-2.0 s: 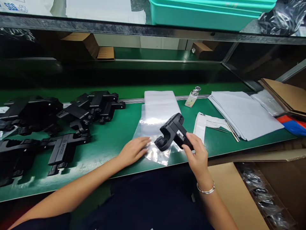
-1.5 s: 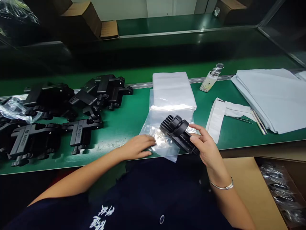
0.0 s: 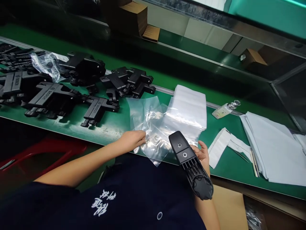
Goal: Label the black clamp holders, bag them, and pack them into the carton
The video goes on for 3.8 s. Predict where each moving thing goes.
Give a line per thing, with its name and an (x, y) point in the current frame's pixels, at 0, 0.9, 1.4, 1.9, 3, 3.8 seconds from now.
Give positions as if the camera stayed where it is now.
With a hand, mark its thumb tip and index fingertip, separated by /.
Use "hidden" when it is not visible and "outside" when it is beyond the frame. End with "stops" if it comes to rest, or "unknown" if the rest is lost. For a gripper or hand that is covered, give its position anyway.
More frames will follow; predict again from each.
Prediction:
black clamp holder: (190, 163) (157, 146) (154, 132) (170, 163) outside outside
clear plastic bag: (154, 139) (151, 136) (148, 135) (173, 163) outside outside
left hand: (144, 140)/(139, 141) (147, 137)/(151, 137) (189, 177)/(199, 178) (170, 155)/(179, 144) unknown
right hand: (194, 157)/(194, 140) (167, 150)/(169, 140) (161, 142)/(160, 131) (178, 161)/(180, 147) outside outside

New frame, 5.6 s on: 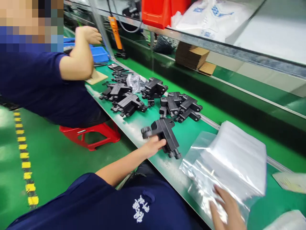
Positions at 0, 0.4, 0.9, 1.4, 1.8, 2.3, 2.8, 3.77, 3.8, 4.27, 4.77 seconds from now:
black clamp holder: (163, 133) (213, 194) (226, 202) (232, 207) (227, 211) (217, 200) (214, 187) (214, 182) (214, 178) (224, 191) (224, 208)
left hand: (165, 139)/(172, 136) (197, 184)/(206, 175) (209, 196)/(204, 171) (214, 202)/(212, 177) (207, 211)/(214, 192) (197, 201)/(200, 173) (201, 169)/(198, 158) (204, 160)/(202, 157) (202, 154)/(200, 156) (215, 173)/(214, 160) (227, 189)/(230, 178)
right hand: (207, 193)/(210, 178) (211, 200)/(222, 183) (246, 211)/(227, 208) outside/(249, 224) outside/(254, 227) (238, 213)/(224, 196) (230, 204)/(221, 202) (237, 205)/(218, 197) (236, 207)/(216, 194) (235, 205)/(229, 189) (237, 212)/(220, 192)

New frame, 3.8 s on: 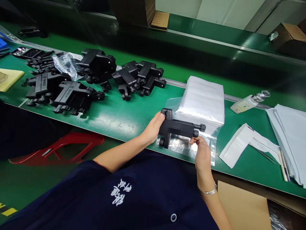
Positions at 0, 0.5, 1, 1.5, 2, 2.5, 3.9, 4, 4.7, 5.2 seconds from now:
black clamp holder: (178, 128) (187, 134) (189, 145) (189, 142) (175, 139) (158, 129) (161, 126) stops
white label strip: (237, 146) (237, 146) (237, 146) (237, 146) (237, 146) (236, 144) (212, 164) (210, 165) (206, 163) (219, 162)
small barcode label: hidden hidden hidden hidden hidden hidden (231, 150) (230, 150) (240, 140) (247, 131)
left hand: (164, 113)/(169, 116) (177, 124)/(180, 114) (189, 132)/(193, 122) (175, 135)/(180, 128) (173, 124)/(176, 135) (165, 117)/(164, 115) (236, 155)/(224, 152) (234, 154)/(223, 150) (230, 151)/(220, 151) (230, 145)/(237, 142)
right hand: (201, 140)/(188, 140) (201, 140)/(197, 131) (204, 143)/(192, 136) (208, 149)/(205, 138) (185, 149)/(193, 143) (247, 140)/(246, 137) (237, 154)/(234, 153) (238, 155)/(238, 151) (225, 156)/(225, 156) (233, 147)/(244, 135)

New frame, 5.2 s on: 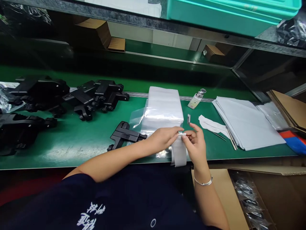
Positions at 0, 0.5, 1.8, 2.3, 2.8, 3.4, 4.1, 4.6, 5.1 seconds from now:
black clamp holder: (125, 135) (125, 135) (126, 141) (126, 141) (126, 141) (131, 138) (126, 141) hidden hidden
black clamp holder: hidden hidden (48, 137) (48, 137) (48, 137) (48, 137) (58, 131) (107, 136) (109, 139)
white label strip: (179, 150) (201, 122) (191, 125) stops
small barcode label: (189, 119) (220, 128) (133, 140) (133, 141) (132, 140) (132, 140) (132, 141) hidden hidden
left hand: (179, 132)/(184, 129) (180, 142)/(185, 142) (124, 138)/(128, 128) (124, 138)/(127, 129) (125, 144)/(131, 139) (133, 149)/(137, 141) (62, 135)/(64, 131) unknown
right hand: (184, 134)/(188, 123) (210, 139)/(218, 129) (134, 136)/(139, 140) (133, 136)/(139, 140) (134, 136)/(136, 141) (140, 140)/(138, 131) (138, 139)/(139, 137) (131, 128)/(135, 129) (130, 139)/(134, 126)

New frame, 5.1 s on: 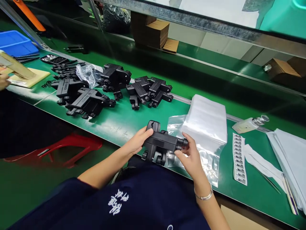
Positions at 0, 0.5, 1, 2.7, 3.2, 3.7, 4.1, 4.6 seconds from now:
black clamp holder: (163, 142) (163, 142) (164, 141) (150, 142) (145, 142) (146, 144) (138, 130) (116, 119)
left hand: (155, 129)/(158, 129) (156, 131)/(158, 127) (153, 127)/(158, 127) (140, 136)/(151, 126) (133, 131)/(146, 126) (133, 123)/(143, 126) (121, 117)/(131, 121) (110, 109)/(109, 114)
right hand: (176, 148)/(180, 134) (187, 140)/(183, 140) (180, 142)/(179, 141) unknown

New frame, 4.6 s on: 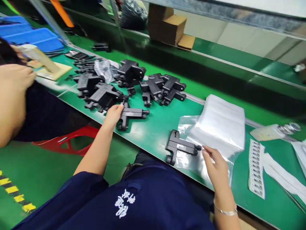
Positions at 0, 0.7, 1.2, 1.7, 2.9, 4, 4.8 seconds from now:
black clamp holder: (181, 147) (186, 145) (201, 164) (225, 173) (211, 177) (213, 169) (218, 165)
small barcode label: (182, 148) (186, 150) (206, 170) (235, 182) (217, 186) hidden hidden
clear plastic bag: hidden (197, 137) (197, 137) (186, 134) (192, 139) (175, 131) (178, 128)
left hand: (126, 105)/(125, 110) (188, 152)/(185, 130) (210, 154)/(209, 143) (186, 168)/(194, 159) (222, 172)/(215, 150) (177, 158)/(184, 148) (178, 153)/(184, 143)
right hand: (204, 154)/(202, 149) (197, 161)/(199, 148) (216, 184)/(222, 174) (244, 199)/(252, 192) (224, 197)/(246, 197) (235, 183)/(223, 170) (246, 187)/(228, 173)

